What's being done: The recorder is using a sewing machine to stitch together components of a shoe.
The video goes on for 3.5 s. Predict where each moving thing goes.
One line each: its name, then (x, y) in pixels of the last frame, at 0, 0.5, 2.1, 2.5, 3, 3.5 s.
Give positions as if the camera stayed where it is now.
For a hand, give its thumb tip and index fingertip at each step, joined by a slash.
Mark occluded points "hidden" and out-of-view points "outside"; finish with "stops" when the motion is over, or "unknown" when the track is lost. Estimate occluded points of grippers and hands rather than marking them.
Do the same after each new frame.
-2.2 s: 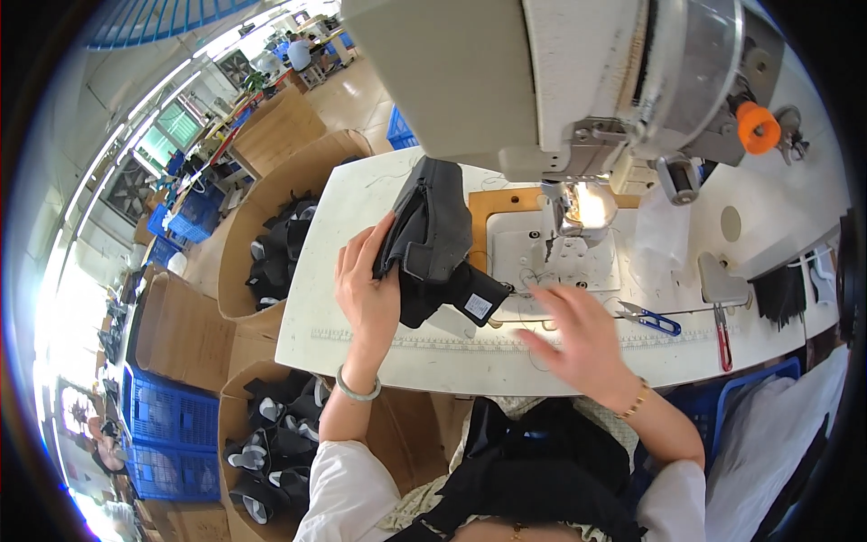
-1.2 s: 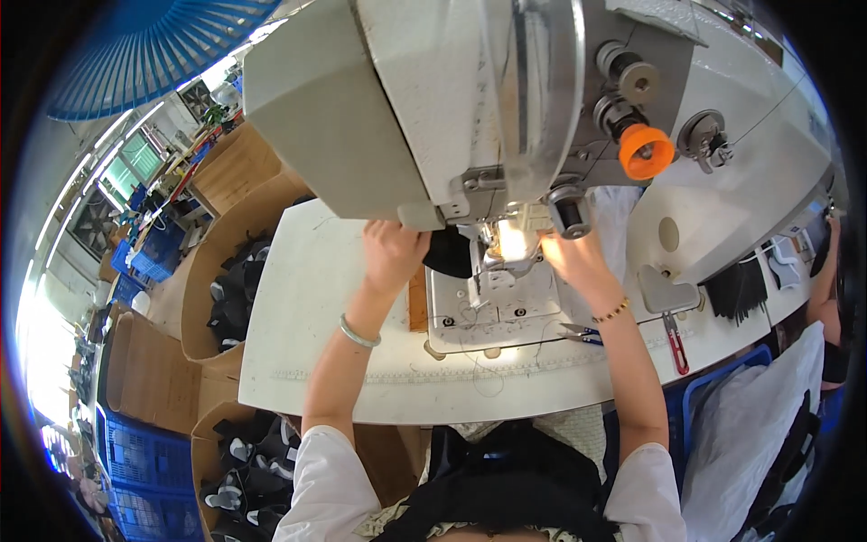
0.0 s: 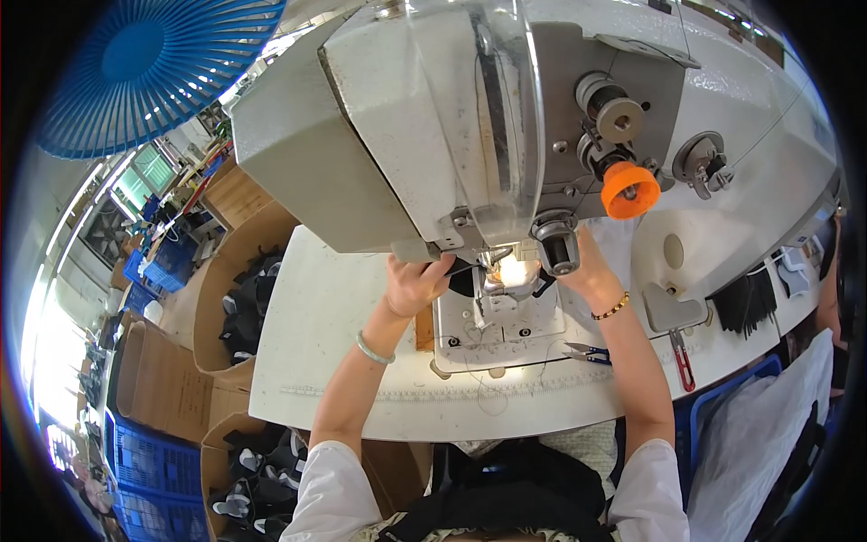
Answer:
black shoe upper: (467, 276) (469, 280) (487, 283) (492, 291) (501, 295) (503, 293)
left hand: (434, 267)/(446, 256) (439, 275)/(454, 263) (451, 286)/(470, 269) (454, 296)/(470, 280) (457, 305)/(472, 288) (466, 295)/(478, 286)
right hand: (535, 257)/(532, 247) (520, 251)/(524, 245) (555, 272)/(547, 257) (552, 272)/(546, 262) (550, 284)/(544, 266) (529, 305)/(532, 270)

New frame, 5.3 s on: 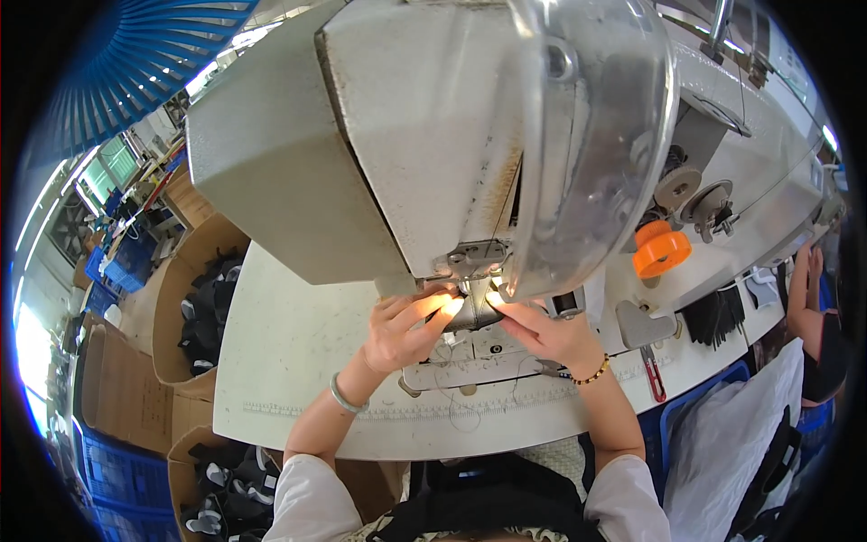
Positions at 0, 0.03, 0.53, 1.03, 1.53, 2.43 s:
right hand: (502, 324)/(507, 307) (502, 324)/(506, 311) (507, 324)/(517, 322) (493, 331)/(517, 327) (495, 323)/(495, 308) (508, 316)/(506, 304)

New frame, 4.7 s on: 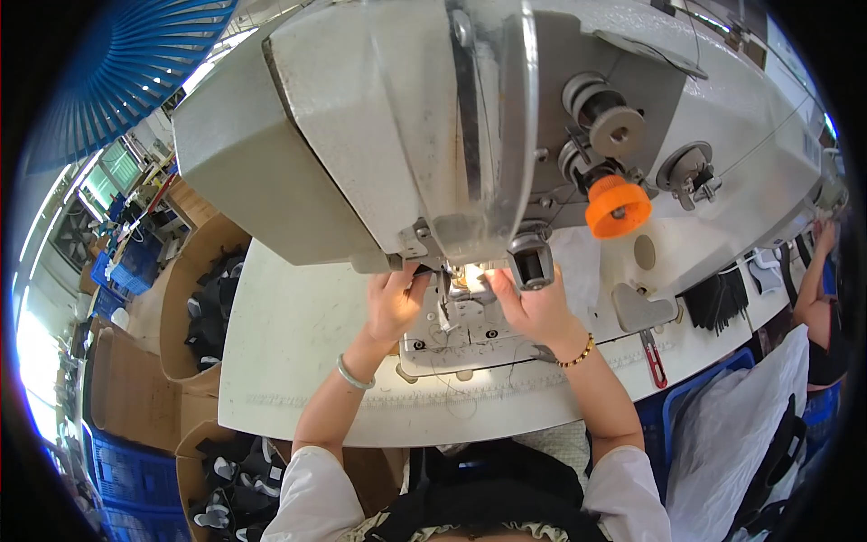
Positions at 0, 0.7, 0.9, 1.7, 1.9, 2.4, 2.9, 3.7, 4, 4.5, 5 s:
black shoe upper: (454, 280) (394, 414) (417, 415) (419, 423) (417, 423) (271, 290) hidden hidden hidden hidden hidden
black shoe upper: hidden hidden hidden hidden hidden hidden hidden (235, 472) (195, 417) (332, 339) (352, 355)
blue thread snips: hidden (566, 353) (561, 351) (445, 341) (456, 328) (563, 332) (602, 338) (600, 356) stops
left hand: (419, 271)/(417, 266) (341, 338)/(336, 339) (393, 336)/(394, 336) (399, 334)/(411, 335) (397, 330)/(406, 335) (201, 304)/(210, 299) (231, 469)/(230, 467) (218, 471)/(221, 479) (169, 412)/(167, 432) (334, 401)/(333, 366) (334, 371)/(324, 347)
right hand: (488, 289)/(494, 275) (578, 375)/(579, 350) (577, 363)/(574, 344) (460, 356)/(446, 326) (462, 345)/(457, 313) (553, 344)/(550, 318) (584, 346)/(586, 326) (583, 350)/(578, 340) (424, 412)/(391, 401) (385, 391)/(375, 361) (397, 399)/(391, 363)

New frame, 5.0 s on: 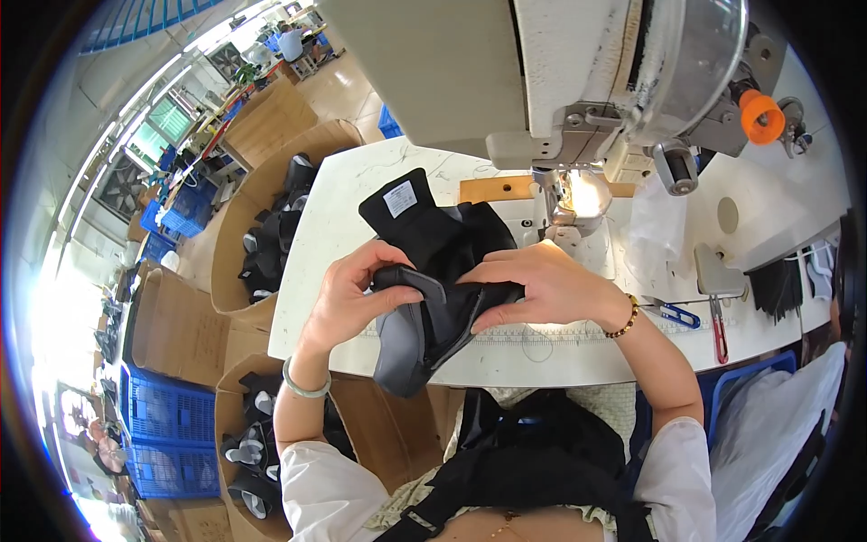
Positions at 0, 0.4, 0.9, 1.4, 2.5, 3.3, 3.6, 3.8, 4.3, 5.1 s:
black shoe upper: (436, 278) (434, 270) (439, 269) (443, 272) (372, 175) (443, 206) (501, 217) (500, 218) (519, 216) (533, 212)
left hand: (413, 294)/(404, 268) (398, 251)/(384, 227) (429, 302)/(437, 273) (436, 305)/(434, 293) (406, 235)/(371, 176) (450, 185)/(460, 163) (501, 153)/(502, 133) (500, 165)/(503, 148) (503, 186)/(499, 187) (491, 205)/(513, 184)
right hand: (480, 329)/(477, 289) (465, 332)/(458, 292) (463, 330)/(445, 268) (465, 336)/(467, 310) (418, 155)/(427, 171) (627, 237)/(624, 222) (572, 172)/(575, 164) (565, 178)/(569, 176) (599, 183)/(604, 171) (612, 213)/(602, 191)

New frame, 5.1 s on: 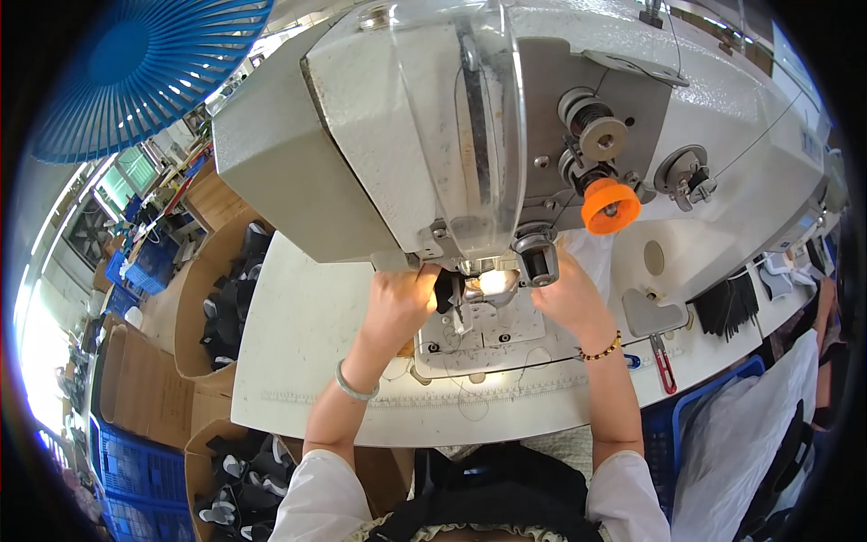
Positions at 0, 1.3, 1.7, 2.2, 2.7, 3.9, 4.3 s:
black shoe upper: (454, 287) (467, 287) (469, 285) (471, 299) stops
left hand: (418, 282)/(435, 262) (415, 298)/(436, 268) (426, 297)/(442, 276) (431, 307)/(448, 281) (431, 316)/(446, 285) stops
right hand: (530, 279)/(516, 262) (532, 291)/(513, 274) (533, 296)/(522, 284) (538, 305)/(524, 287) (540, 311)/(536, 302) stops

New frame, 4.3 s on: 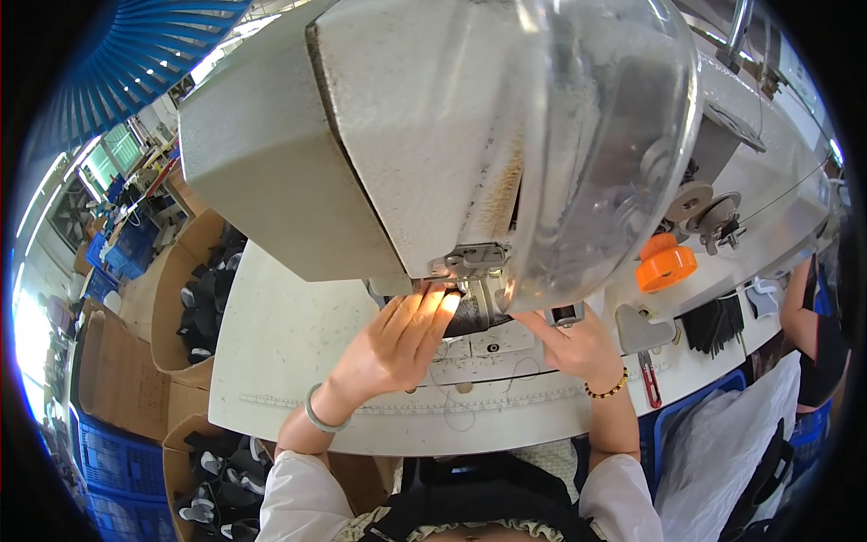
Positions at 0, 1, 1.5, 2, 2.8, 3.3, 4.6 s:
black shoe upper: (471, 310) (465, 298) (459, 290) (446, 292) hidden hidden (535, 315)
left hand: (421, 327)/(442, 297) (415, 309)/(438, 285) (412, 299)/(431, 280) (417, 288)/(426, 281) (406, 261)/(407, 249) (387, 251)/(389, 238) (428, 264)/(424, 247)
right hand: (541, 327)/(532, 315) (540, 316)/(527, 303) (535, 310)/(524, 296) (526, 304)/(514, 277) (501, 272)/(510, 237) (476, 240)/(483, 234) (512, 278)/(519, 260)

